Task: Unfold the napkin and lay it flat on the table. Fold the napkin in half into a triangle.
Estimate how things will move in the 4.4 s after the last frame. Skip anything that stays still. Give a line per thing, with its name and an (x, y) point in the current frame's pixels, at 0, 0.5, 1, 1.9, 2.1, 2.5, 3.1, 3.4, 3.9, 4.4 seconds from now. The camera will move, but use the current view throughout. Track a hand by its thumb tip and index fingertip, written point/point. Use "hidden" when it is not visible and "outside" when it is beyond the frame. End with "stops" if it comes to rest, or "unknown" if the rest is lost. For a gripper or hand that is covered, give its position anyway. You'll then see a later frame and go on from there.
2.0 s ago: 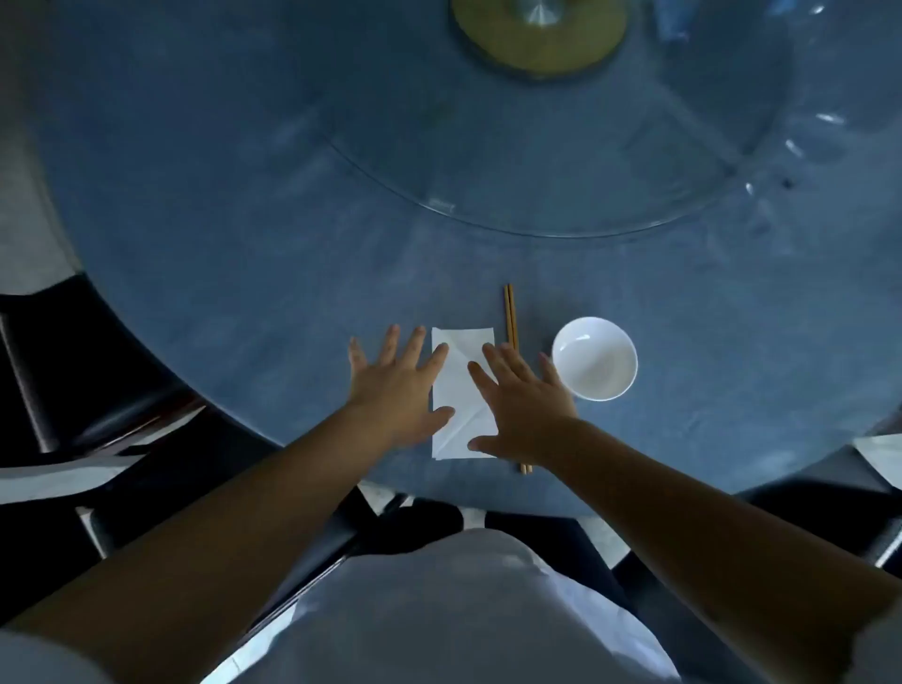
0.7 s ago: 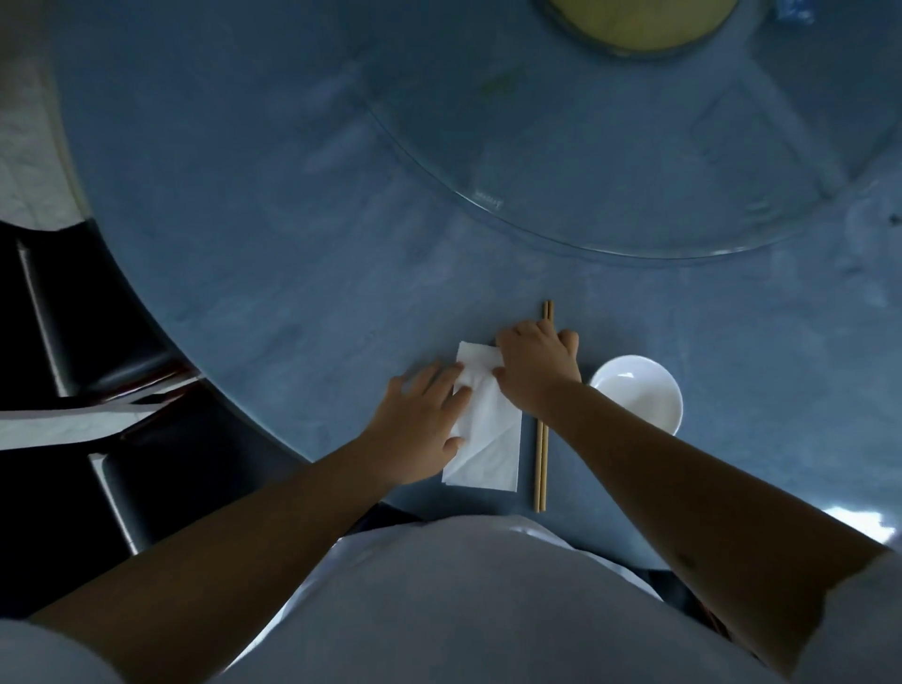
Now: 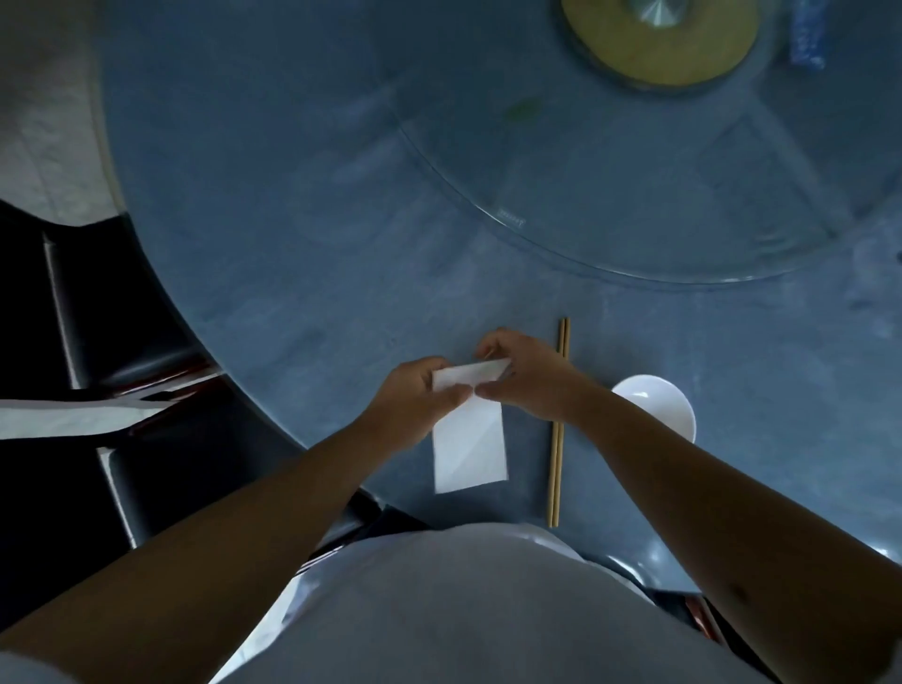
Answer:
white paper napkin: (471, 426) (407, 385) (408, 364) (402, 362) (403, 363) (403, 362) (405, 367) (436, 362) stops
left hand: (466, 387)/(459, 391) (390, 344)/(390, 342) (376, 316)/(361, 299) (355, 460)/(372, 426) (357, 469)/(373, 428) (367, 475)/(382, 421) (373, 473)/(382, 424) (375, 470)/(384, 426) (384, 454)/(389, 416) (389, 438)/(388, 429)
right hand: (478, 388)/(477, 361) (442, 425)/(448, 427) (430, 409)/(448, 409) (406, 430)/(409, 434) (407, 426)/(413, 431) (396, 432)/(409, 430) (451, 399)/(453, 417) (495, 413)/(490, 422) (503, 425)/(503, 414) (483, 428)/(481, 411)

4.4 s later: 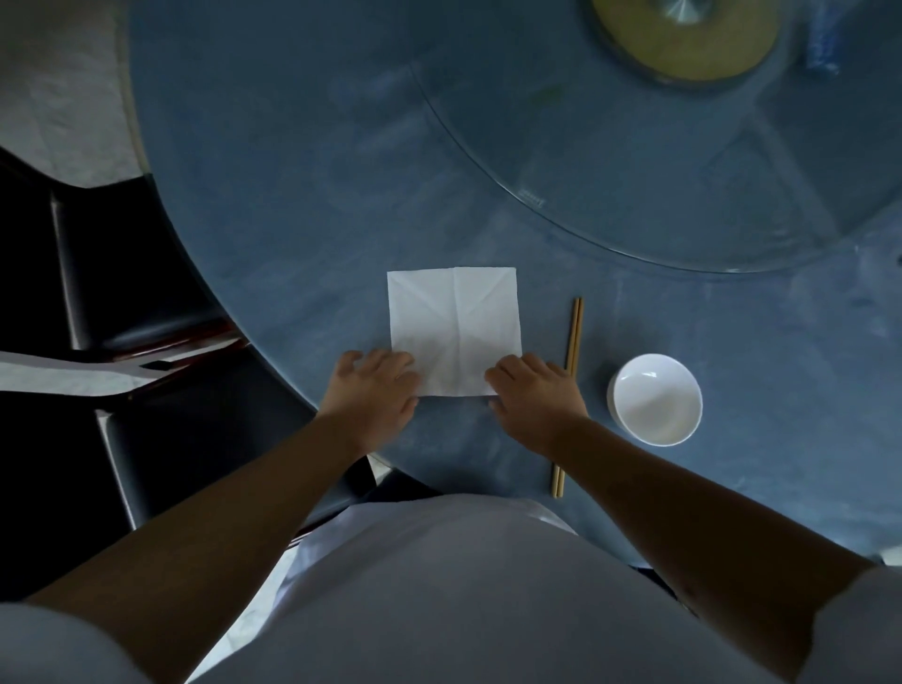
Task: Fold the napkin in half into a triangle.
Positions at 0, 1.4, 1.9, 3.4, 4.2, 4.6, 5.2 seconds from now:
white paper napkin: (455, 331) (434, 340) (421, 360) (416, 353) stops
left hand: (401, 404)/(401, 395) (350, 377)/(363, 374) (347, 350)/(347, 345) (352, 329)/(332, 345) (375, 332)/(353, 291) (408, 384)/(388, 318) (387, 438)/(387, 372)
right hand: (495, 398)/(493, 383) (470, 415)/(471, 412) (473, 338)/(481, 311) (452, 319)/(473, 327) (449, 315)/(466, 277) (433, 370)/(441, 315) (463, 412)/(464, 359)

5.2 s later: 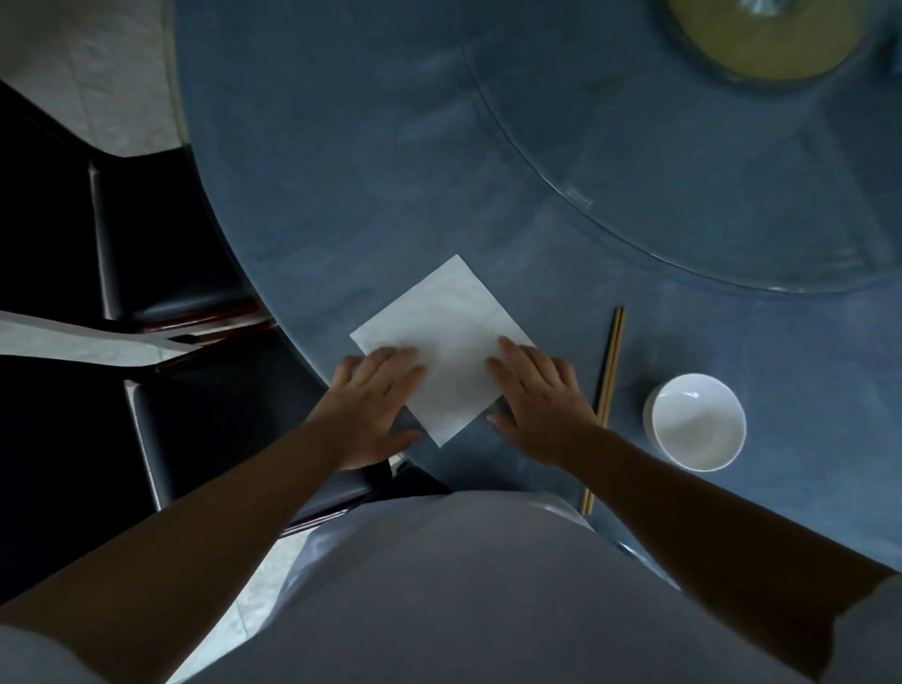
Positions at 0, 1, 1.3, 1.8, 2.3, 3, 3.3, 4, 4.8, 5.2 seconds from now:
white paper napkin: (448, 348) (447, 336) (453, 347) (456, 335) (452, 328) stops
left hand: (413, 438)/(417, 370) (407, 378)/(420, 368) (404, 408)/(420, 378) (408, 372)/(410, 368) (399, 336)/(396, 350) (398, 319)/(389, 330) (399, 316)/(390, 328) (399, 314)/(385, 308) (389, 419)/(379, 361) (386, 410)/(373, 358)
right hand: (492, 418)/(497, 363) (486, 390)/(480, 361) (494, 397)/(485, 385) (492, 373)/(487, 374) (490, 326)/(494, 340) (490, 312)/(499, 329) (491, 309)/(502, 326) (502, 308)/(519, 314) (525, 382)/(526, 354) (541, 367)/(537, 363)

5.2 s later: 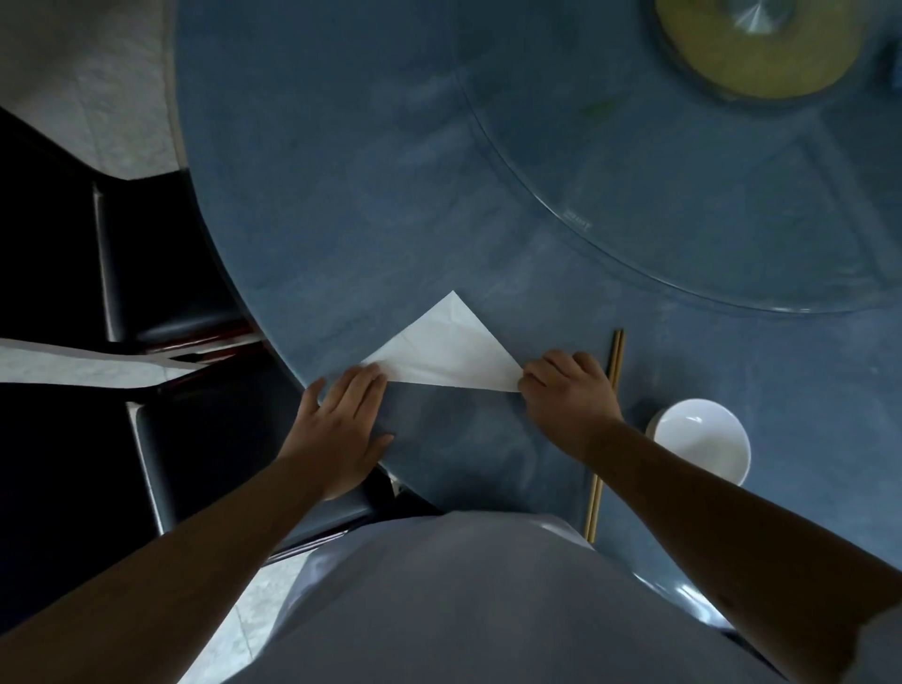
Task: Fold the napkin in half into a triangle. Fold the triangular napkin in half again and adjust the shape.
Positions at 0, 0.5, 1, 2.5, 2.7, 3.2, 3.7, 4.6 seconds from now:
left hand: (385, 438)/(372, 385) (436, 422)/(419, 362) (385, 422)/(359, 365) (361, 376)/(365, 376) (359, 372)/(364, 380) (370, 382)/(370, 384) (396, 371)/(388, 368) (408, 286)/(413, 288)
right hand: (541, 392)/(537, 388) (459, 415)/(469, 360) (505, 410)/(522, 354) (508, 429)/(522, 381) (507, 427)/(524, 380) (510, 419)/(526, 374) (474, 358)/(466, 292) (470, 370)/(465, 365)

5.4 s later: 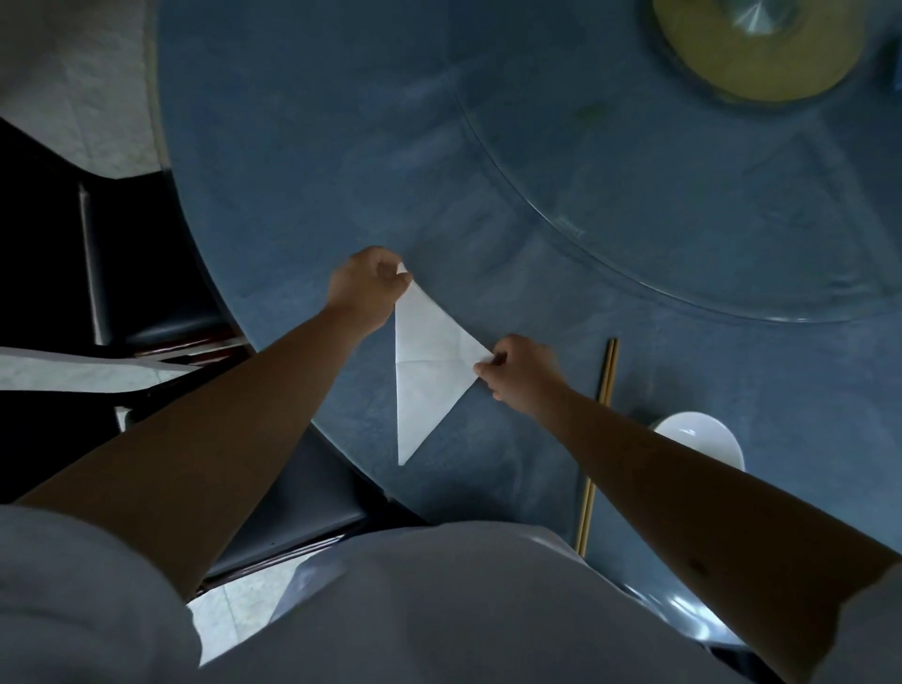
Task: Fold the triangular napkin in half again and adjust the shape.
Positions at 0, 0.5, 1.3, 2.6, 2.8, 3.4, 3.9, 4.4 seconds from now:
white paper napkin: (431, 362) (432, 364) (431, 360) (428, 349) (431, 363) (432, 394) (431, 390) (439, 389)
left hand: (406, 274)/(397, 267) (409, 481)/(412, 426) (384, 437)/(396, 430) (416, 409)/(415, 389) (388, 416)/(395, 382) (416, 435)/(406, 430) (411, 350)/(408, 360) (402, 344)/(400, 354)
right hand: (481, 363)/(493, 369) (477, 410)/(482, 374) (472, 429)/(455, 386) (458, 400)/(451, 395) (462, 413)/(457, 404) (454, 409)/(474, 415) (447, 381)/(459, 386) (488, 392)/(491, 372)

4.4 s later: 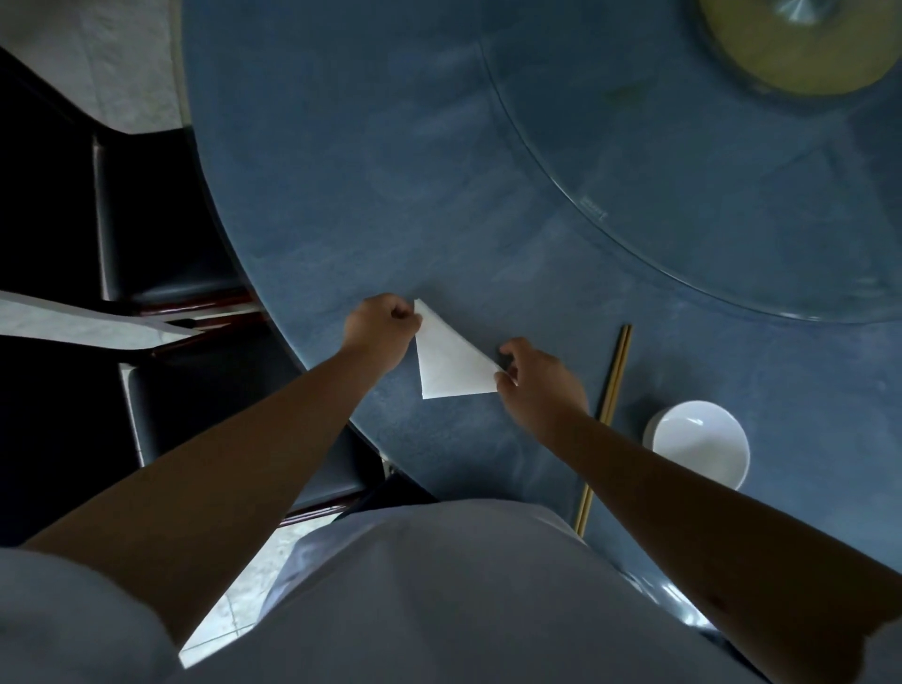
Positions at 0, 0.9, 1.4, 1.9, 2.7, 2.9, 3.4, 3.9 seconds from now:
left hand: (416, 315)/(413, 324) (421, 307)/(408, 306) (440, 373)/(421, 307) (435, 388)/(422, 305) (421, 328)/(422, 305) (422, 318)/(422, 305) (428, 314)/(425, 310) (461, 317)/(465, 314)
right hand: (498, 369)/(502, 349) (504, 416)/(498, 383) (487, 450)/(491, 389) (512, 439)/(512, 390) (507, 386)/(515, 384) (507, 387)/(515, 386) (495, 391)/(511, 376) (473, 367)/(475, 363)

